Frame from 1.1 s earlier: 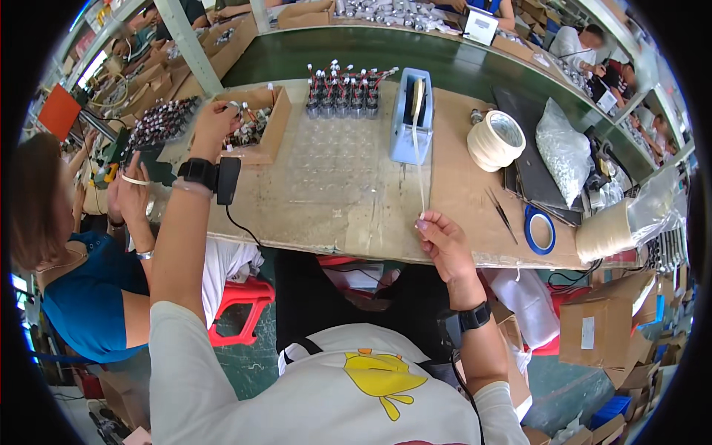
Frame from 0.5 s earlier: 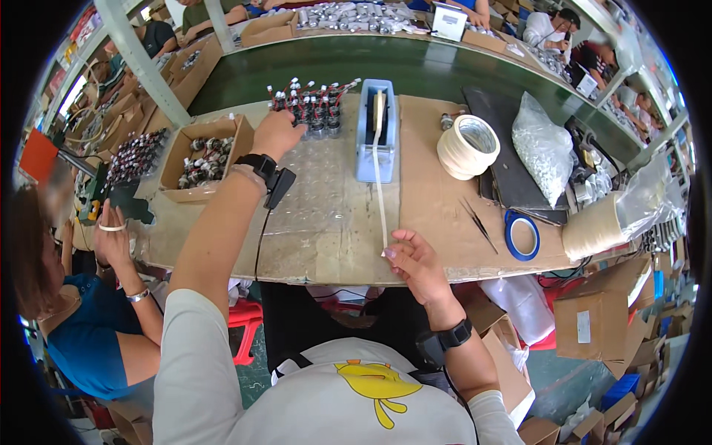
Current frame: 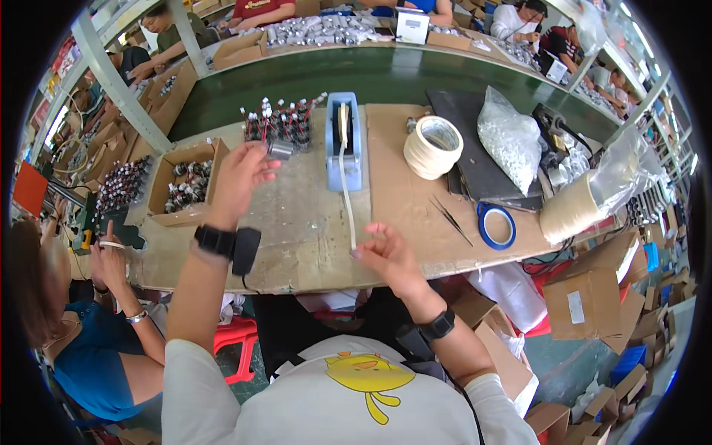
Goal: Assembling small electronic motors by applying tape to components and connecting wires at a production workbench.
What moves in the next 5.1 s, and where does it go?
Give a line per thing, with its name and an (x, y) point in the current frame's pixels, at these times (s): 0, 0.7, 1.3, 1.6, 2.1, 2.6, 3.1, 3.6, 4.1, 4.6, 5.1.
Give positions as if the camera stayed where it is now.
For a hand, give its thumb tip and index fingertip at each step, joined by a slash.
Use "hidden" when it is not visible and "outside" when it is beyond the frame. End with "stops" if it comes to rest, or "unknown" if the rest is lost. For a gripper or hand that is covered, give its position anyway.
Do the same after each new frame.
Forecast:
small silver motor with red wire and white plug: (280, 149) (353, 252) (358, 255) (348, 246) (350, 255) (344, 258) (350, 294) (348, 290) (348, 280) (347, 318) (344, 318)
strip of white tape: (348, 202) (354, 221) (355, 220) (345, 218) (344, 217) (341, 216) (346, 241) (346, 240) (345, 231) (343, 260) (342, 261)
left hand: (261, 148)/(269, 147) (346, 255)/(350, 241) (353, 261)/(355, 243) (345, 250)/(346, 238) (336, 251)/(345, 251) (331, 253)/(342, 253) (351, 310)/(347, 283) (343, 306)/(341, 279) (346, 289)/(347, 270) (343, 327)/(337, 310) (303, 299)/(299, 280)
right hand: (360, 250)/(367, 228) (370, 273)/(377, 246) (370, 275)/(377, 251) (375, 271)/(378, 255) (355, 271)/(365, 243) (346, 281)/(354, 249) (361, 308)/(367, 278) (365, 299)/(366, 275) (364, 289)/(365, 266) (360, 311)/(357, 286) (350, 329)/(364, 299)

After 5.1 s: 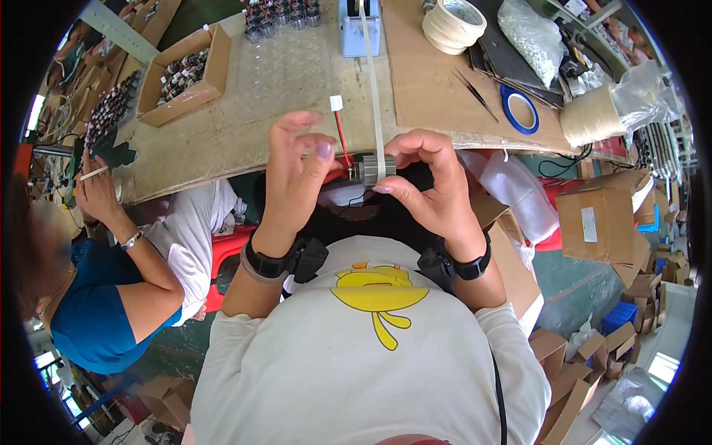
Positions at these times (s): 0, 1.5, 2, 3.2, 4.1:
small silver motor with red wire and white plug: (374, 169) (360, 138) (361, 137) (164, 74) hidden
strip of white tape: (374, 95) (374, 78) (372, 70) (365, 81) (369, 86)
small silver motor with red wire and white plug: (267, 30) (267, 30) (267, 30) (267, 30) (304, 11)
left hand: (325, 142)/(319, 124) (359, 151)/(359, 130) (360, 138)/(362, 128) (166, 69)/(160, 70) (292, 5)/(292, 12)
right hand: (381, 183)/(400, 140) (380, 127)/(371, 113) (368, 134)/(366, 116) (373, 147)/(377, 119) (373, 150)/(380, 122)

